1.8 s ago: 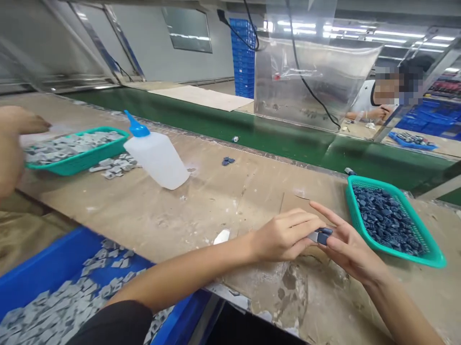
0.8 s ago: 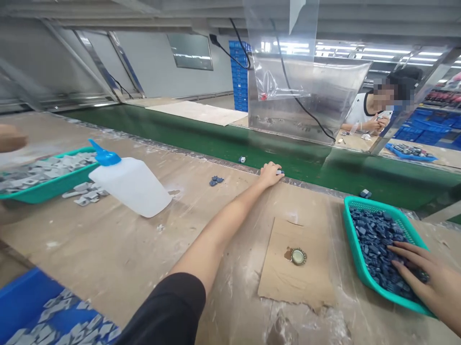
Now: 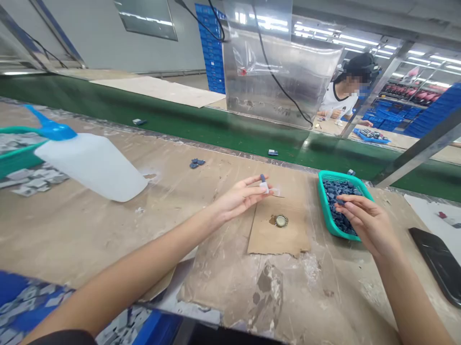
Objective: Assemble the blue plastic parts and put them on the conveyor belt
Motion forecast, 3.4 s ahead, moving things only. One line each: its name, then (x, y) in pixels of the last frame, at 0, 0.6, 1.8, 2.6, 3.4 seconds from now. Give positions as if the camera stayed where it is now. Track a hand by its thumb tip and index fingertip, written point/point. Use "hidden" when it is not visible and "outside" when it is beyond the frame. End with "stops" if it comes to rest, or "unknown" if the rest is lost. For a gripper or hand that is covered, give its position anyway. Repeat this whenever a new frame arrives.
blue and grey plastic assembly: (264, 184) (239, 209) (260, 213) (258, 223) (259, 226)
small dark blue plastic piece: (339, 201) (299, 216) (282, 219) (281, 221) (278, 222)
left hand: (266, 191)/(267, 180) (266, 206)/(267, 196) (275, 223)/(274, 206) (274, 234)/(270, 219) (276, 235)/(269, 224)
right hand: (343, 205)/(342, 201) (295, 215)/(294, 207) (287, 222)/(282, 220) (287, 222)/(281, 219) (279, 224)/(295, 217)

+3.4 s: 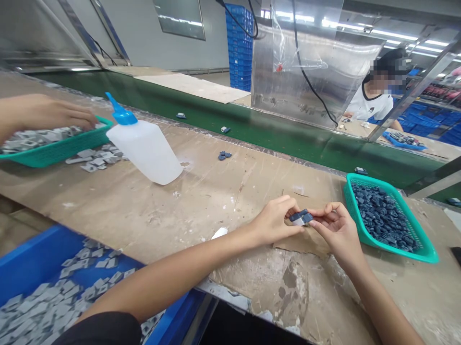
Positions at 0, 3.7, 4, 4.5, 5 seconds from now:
blue and grey plastic assembly: (225, 129) (280, 178) (288, 187) (299, 195) (305, 210)
small dark blue plastic piece: hidden hidden (314, 214) (312, 213) (324, 211)
left hand: (303, 230)/(297, 219) (286, 181)/(282, 169) (294, 194)/(292, 180) (306, 206)/(300, 191) (308, 222)/(305, 208)

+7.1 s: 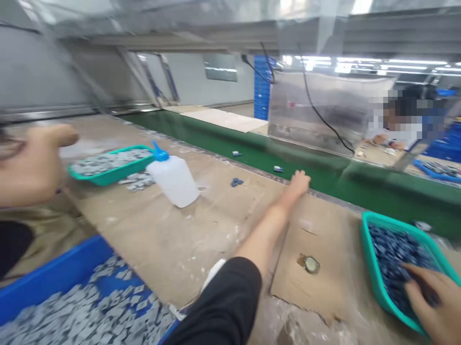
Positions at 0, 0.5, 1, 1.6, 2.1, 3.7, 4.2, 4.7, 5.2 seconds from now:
blue and grey plastic assembly: (271, 188) (295, 201) (284, 241) (293, 271) (324, 278) hidden hidden hidden hidden
small dark blue plastic piece: hidden (376, 266) (315, 262) (318, 261) (320, 263) hidden hidden hidden hidden
blue and grey plastic assembly: (236, 153) (236, 153) (236, 153) (236, 153) (236, 153) (236, 153) (236, 153) (266, 174) (295, 195)
left hand: (312, 180)/(314, 178) (308, 207)/(306, 200) (299, 242)/(304, 226) (306, 267)/(309, 255) (311, 265)/(316, 262) unknown

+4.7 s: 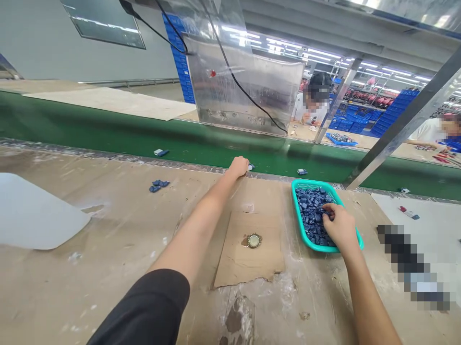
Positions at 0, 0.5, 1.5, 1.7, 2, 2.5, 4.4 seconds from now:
blue and grey plastic assembly: (211, 167) (231, 180) (243, 231) (245, 236) (245, 243) (251, 252) hidden
small dark blue plastic piece: hidden (314, 210) (255, 237) (252, 240) (251, 243) (252, 258) hidden
blue and grey plastic assembly: (161, 152) (161, 152) (161, 152) (161, 152) (161, 152) (161, 152) (195, 240)
right hand: (325, 214)/(321, 208) (316, 214)/(317, 207) (259, 239)/(263, 232) (255, 244)/(269, 232) (251, 248)/(267, 237) (254, 256)/(254, 240) unknown

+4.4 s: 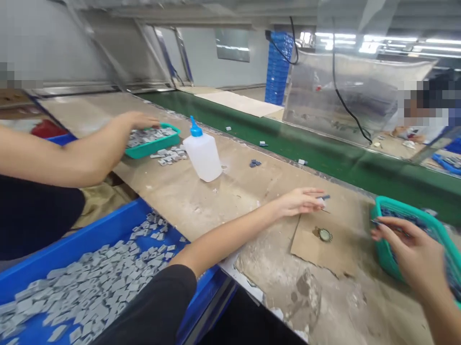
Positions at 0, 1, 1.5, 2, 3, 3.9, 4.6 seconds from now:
blue and grey plastic assembly: (322, 200) (329, 218) (329, 238) (372, 258) hidden hidden hidden
small dark blue plastic piece: hidden (341, 221) (344, 233) (362, 244) hidden hidden hidden
blue and grey plastic assembly: (262, 144) (262, 144) (262, 144) (262, 144) hidden (315, 203) (327, 223)
small dark blue plastic piece: hidden hidden hidden hidden hidden (328, 231) (336, 224)
left hand: (321, 204)/(322, 193) (328, 228)/(331, 216) (338, 243)/(341, 223) (357, 245)/(365, 235) unknown

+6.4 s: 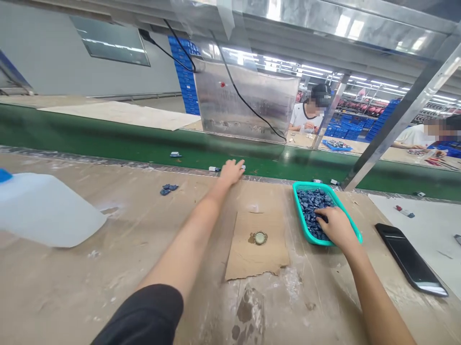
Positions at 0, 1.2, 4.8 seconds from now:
blue and grey plastic assembly: (214, 170) (243, 210) hidden
left hand: (241, 170)/(239, 164) (251, 217)/(254, 205) (231, 174)/(227, 161)
right hand: (317, 215)/(312, 213) (270, 236)/(264, 235) (283, 244)/(278, 246)

